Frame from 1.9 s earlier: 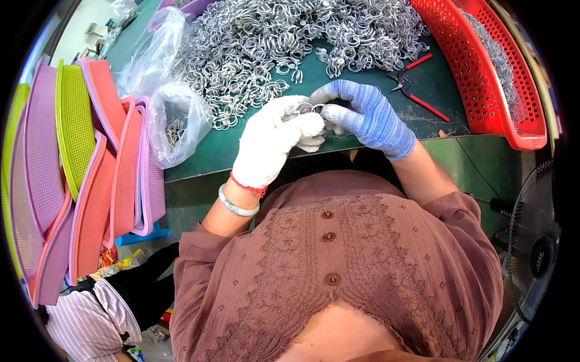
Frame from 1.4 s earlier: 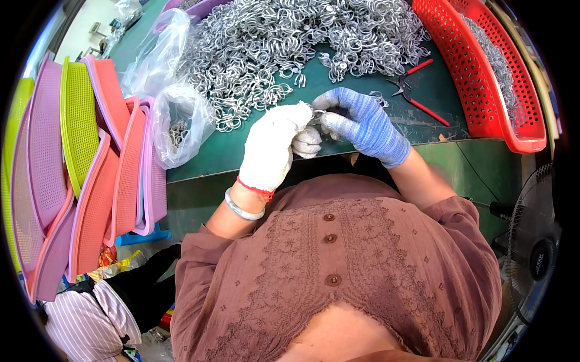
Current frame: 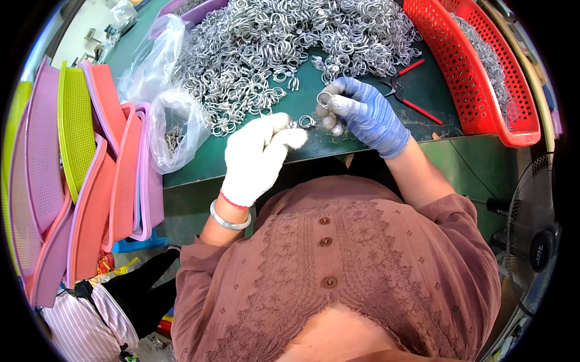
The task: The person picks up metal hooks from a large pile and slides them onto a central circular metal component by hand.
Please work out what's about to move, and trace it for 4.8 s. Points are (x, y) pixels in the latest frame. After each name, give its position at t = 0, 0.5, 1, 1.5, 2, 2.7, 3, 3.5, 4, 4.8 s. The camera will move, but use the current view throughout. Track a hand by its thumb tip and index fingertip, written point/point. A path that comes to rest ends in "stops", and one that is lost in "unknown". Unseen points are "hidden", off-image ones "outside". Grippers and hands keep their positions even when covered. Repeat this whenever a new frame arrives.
metal wire ring clamp: (294, 125) (264, 142) stops
metal wire ring clamp: (324, 99) (322, 103) (302, 114) (291, 116) (306, 123) stops
left hand: (293, 131)/(290, 129) (301, 143)/(276, 128) (303, 136)/(298, 91) (292, 129)/(293, 106) (192, 41)/(174, 49) (247, 164)/(198, 130) (256, 150)/(202, 119) (255, 148)/(204, 117) (251, 145)/(206, 121) (253, 142)/(208, 119)
right hand: (330, 98)/(321, 101) (328, 93)/(316, 104) (303, 102)/(302, 118) (298, 99)/(293, 120) (306, 108)/(296, 114) (321, 116)/(312, 112) (325, 108)/(313, 106) (329, 120)/(317, 117) (337, 121)/(326, 118) (338, 118)/(327, 116)

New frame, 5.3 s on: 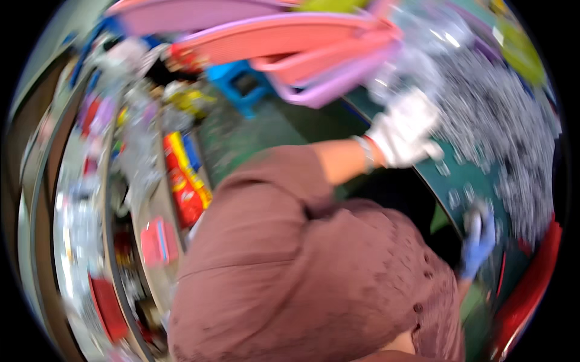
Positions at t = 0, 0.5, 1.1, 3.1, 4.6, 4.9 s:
metal wire ring clamp: (454, 198) (454, 198) (454, 198) (448, 195) (462, 183) (464, 181)
left hand: (435, 156)/(431, 123) (420, 143)/(421, 116) (418, 151)/(422, 126) (427, 189)/(437, 157) (426, 179)/(434, 159) (442, 192)/(455, 162)
right hand: (477, 214)/(476, 204) (471, 211)/(470, 197) (460, 191)/(462, 186) (445, 203)/(448, 187) (454, 188)/(464, 189) (456, 186)/(462, 190)

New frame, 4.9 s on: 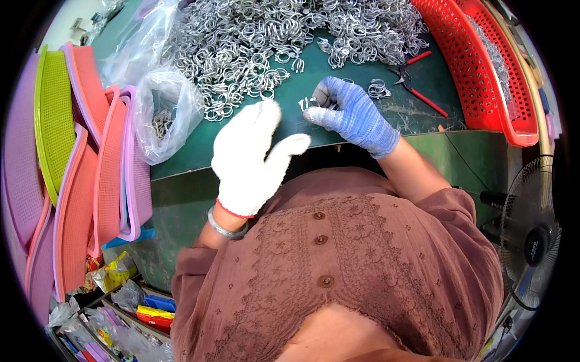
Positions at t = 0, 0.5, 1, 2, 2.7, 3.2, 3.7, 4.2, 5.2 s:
metal wire ring clamp: (267, 126) (267, 126) (267, 126) (267, 126) (267, 126) (267, 126) (279, 114) (293, 101) (301, 98)
metal wire ring clamp: (304, 105) (309, 106) (314, 107) (314, 112) (325, 106) hidden hidden hidden hidden
metal wire hook piece: (347, 81) (347, 81) (347, 81) (347, 81) (347, 81) (347, 81) (347, 81) (347, 81) (304, 98)
left hand: (297, 138)/(277, 105) (299, 125)/(301, 99) (296, 122)/(307, 95) (297, 119)/(315, 96) (305, 126)/(299, 92) (290, 147)/(261, 106) (272, 120)/(276, 116) (277, 96)/(311, 108) (289, 97)/(318, 87)
right hand: (305, 115)/(316, 106) (314, 114)/(313, 103) (323, 111)/(315, 102) (321, 116)/(320, 101) (337, 105)/(337, 95) (511, 59)/(517, 50) (504, 59)/(499, 30) (376, 91)/(374, 53) (302, 115)/(304, 94)

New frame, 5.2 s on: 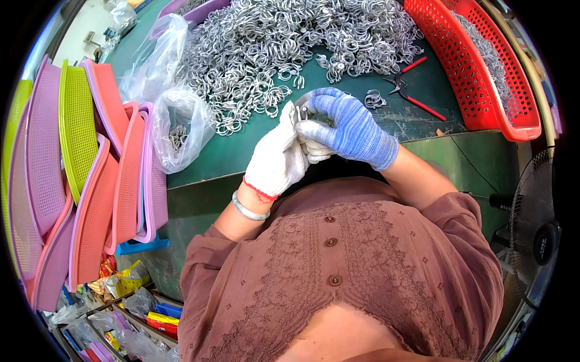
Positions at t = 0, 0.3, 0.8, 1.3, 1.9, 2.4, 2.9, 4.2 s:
metal wire ring clamp: (298, 113) (298, 112) (297, 111) (292, 105) (287, 102) (295, 110) stops
metal wire hook piece: (305, 112) (306, 112) (306, 111) (299, 103) (299, 100) (301, 109) (302, 109) (304, 112)
left hand: (289, 113)/(315, 102) (287, 114)/(312, 104) (287, 110)/(312, 101) (282, 105)/(304, 93) (274, 98)/(305, 98) (299, 120)/(301, 111) (291, 123)/(298, 112) (308, 125)/(303, 115)
right hand: (302, 128)/(303, 109) (302, 126)/(304, 111) (299, 124)/(306, 107) (294, 119)/(298, 94) (287, 116)/(299, 101) (301, 116)/(296, 101) (304, 117)/(300, 107) (311, 113)/(303, 107)

